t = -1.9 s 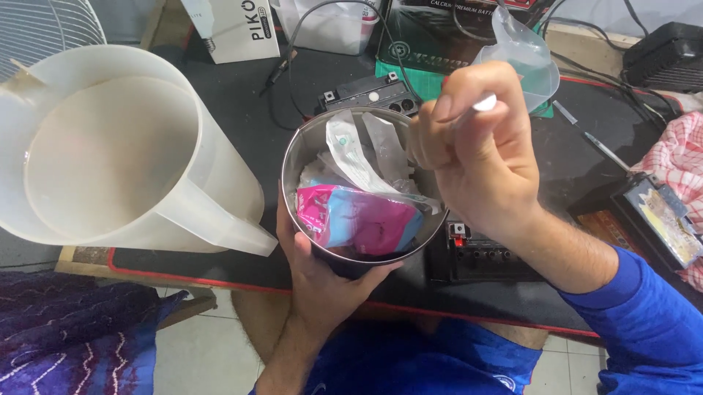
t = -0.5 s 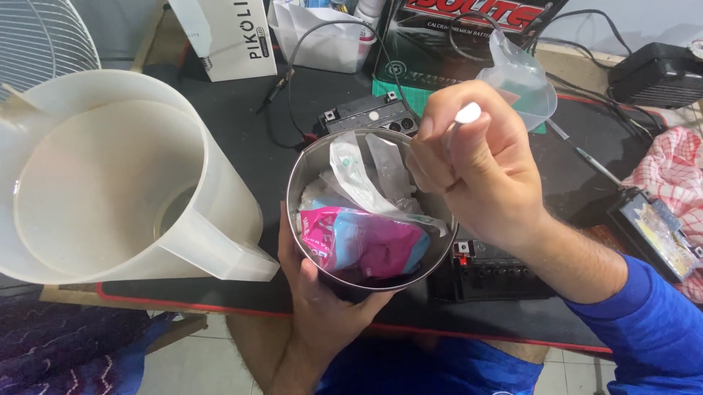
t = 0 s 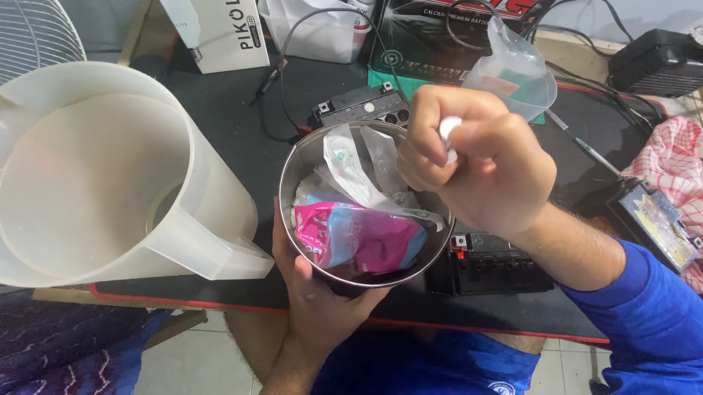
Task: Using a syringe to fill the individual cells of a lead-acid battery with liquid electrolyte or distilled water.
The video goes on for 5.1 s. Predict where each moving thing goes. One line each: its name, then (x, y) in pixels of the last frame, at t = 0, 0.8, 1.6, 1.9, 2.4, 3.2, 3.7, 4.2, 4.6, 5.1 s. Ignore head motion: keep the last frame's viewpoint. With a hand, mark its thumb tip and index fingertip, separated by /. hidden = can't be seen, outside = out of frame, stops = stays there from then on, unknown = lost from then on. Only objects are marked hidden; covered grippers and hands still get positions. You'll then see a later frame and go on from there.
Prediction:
small plastic syringe with white plunger: (449, 137) (444, 141) (444, 125) (437, 129) (416, 135) (451, 146) (420, 134) (450, 153) (410, 156) (445, 139)
left hand: (394, 269)/(297, 266) (396, 268)/(300, 264) (396, 268)/(296, 264) (393, 270)/(298, 262) (390, 269)/(297, 264) (396, 272)/(304, 245) (394, 273)/(296, 267) stops
right hand: (456, 141)/(446, 158) (457, 135)/(410, 142) (454, 128)/(419, 146) (456, 122)/(413, 138) (433, 136)/(388, 142) (455, 148)/(441, 153) (425, 136)/(385, 135) (457, 156)/(445, 179) (424, 157)/(388, 166) (450, 133)/(429, 163)

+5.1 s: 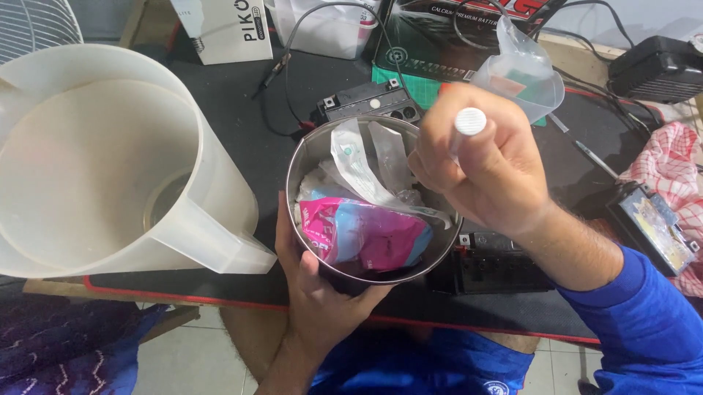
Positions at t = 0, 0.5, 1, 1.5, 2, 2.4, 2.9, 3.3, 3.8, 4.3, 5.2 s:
small plastic syringe with white plunger: (462, 134) (470, 150) (435, 134) (466, 140) (426, 142) (427, 132) (427, 133) (459, 122) (440, 137) (458, 146) (697, 174)
left hand: (400, 269)/(304, 260) (397, 268)/(305, 258) (397, 269)/(306, 257) (397, 269)/(302, 260) (398, 271)/(303, 260) (397, 270)/(303, 259) (397, 270)/(301, 259) (395, 273)/(302, 261) (398, 275)/(303, 260) (396, 273)/(301, 259) (401, 277)/(304, 241)
right hand: (471, 126)/(443, 158) (494, 156)/(452, 158) (445, 138)/(410, 150) (487, 136)/(439, 157) (452, 135)/(402, 151) (450, 130)/(393, 141) (440, 136)/(393, 145) (488, 121)/(442, 130) (461, 141)/(414, 146) (480, 149)/(431, 164) outside

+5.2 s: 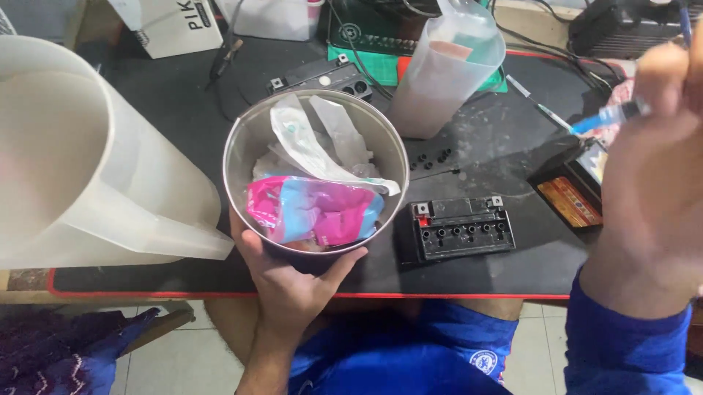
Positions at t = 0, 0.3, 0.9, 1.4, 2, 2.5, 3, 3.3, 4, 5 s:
small plastic syringe with white plunger: (617, 114) (562, 199) (498, 208) (482, 219) (459, 231) (470, 236) (461, 239) (469, 235) (469, 236) (469, 229)
left hand: (361, 252)/(244, 220) (362, 254)/(245, 212) (359, 256)/(242, 224) (353, 256)/(231, 237) (350, 275)/(241, 252) (456, 258)/(444, 240) (452, 237)/(462, 219) (453, 231)/(458, 217) (449, 235)/(453, 223) (442, 230)/(450, 222)
right hand: outside (612, 196)/(585, 188) (502, 216)/(480, 210) (487, 224)/(464, 224) (462, 228)/(435, 225) (501, 244)/(486, 205) (470, 225)/(462, 222) (456, 238)/(460, 226) (515, 208)/(496, 240) (502, 209)/(516, 244)

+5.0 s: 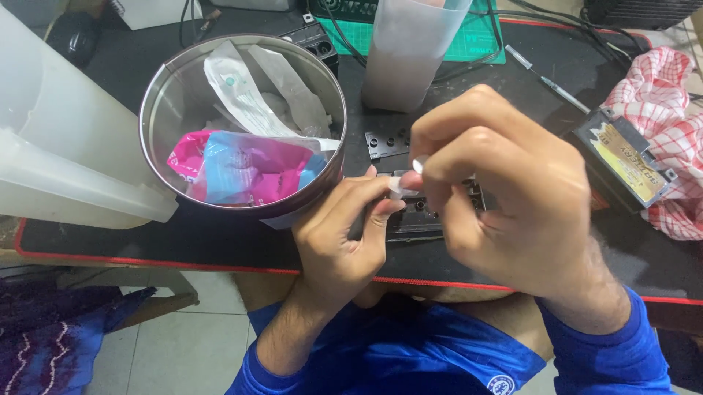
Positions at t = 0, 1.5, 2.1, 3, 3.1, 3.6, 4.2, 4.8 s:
left hand: (388, 194)/(395, 184) (418, 208)/(411, 197) (412, 229)/(413, 196) (408, 238)/(411, 200) (410, 235)/(415, 196) (411, 242)/(417, 200) (410, 236)/(416, 196) (407, 236)/(420, 194)
right hand: (433, 156)/(439, 194) (401, 177)/(395, 174) (433, 159)/(428, 178) (405, 160)/(410, 165) (407, 158)/(414, 165) (389, 174)/(411, 183) (395, 179)/(413, 183) (403, 164)/(421, 170)

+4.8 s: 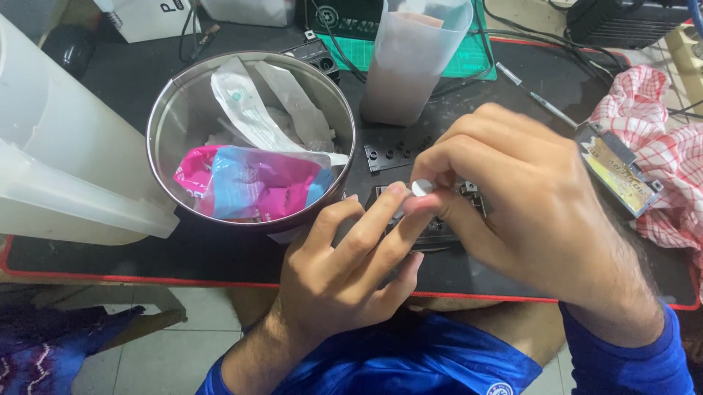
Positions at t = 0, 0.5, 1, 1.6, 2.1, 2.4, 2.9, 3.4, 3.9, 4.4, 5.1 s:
right hand: (414, 179)/(430, 184) (423, 174)/(439, 170) (421, 175)/(431, 175) (411, 193)/(400, 192) (425, 158)/(434, 168) (420, 175)/(424, 173) (429, 154)/(445, 161) (419, 174)/(430, 180) (438, 161)/(446, 169) (427, 156)/(443, 171) (435, 159)/(444, 171)

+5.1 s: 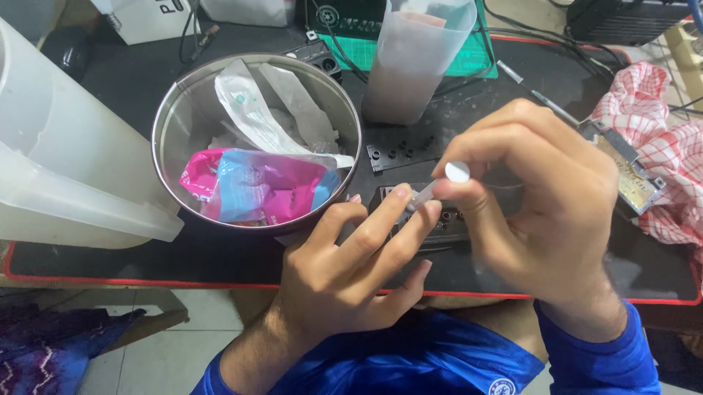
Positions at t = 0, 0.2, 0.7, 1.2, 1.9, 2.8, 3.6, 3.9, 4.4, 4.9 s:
right hand: (443, 163)/(452, 173) (425, 169)/(429, 186) (411, 184)/(427, 194) (414, 188)/(422, 180) (424, 170)/(435, 189) (449, 164)/(468, 178) (462, 161)/(474, 174) (433, 175)/(443, 187) (441, 176)/(447, 186) (430, 168)/(449, 178)

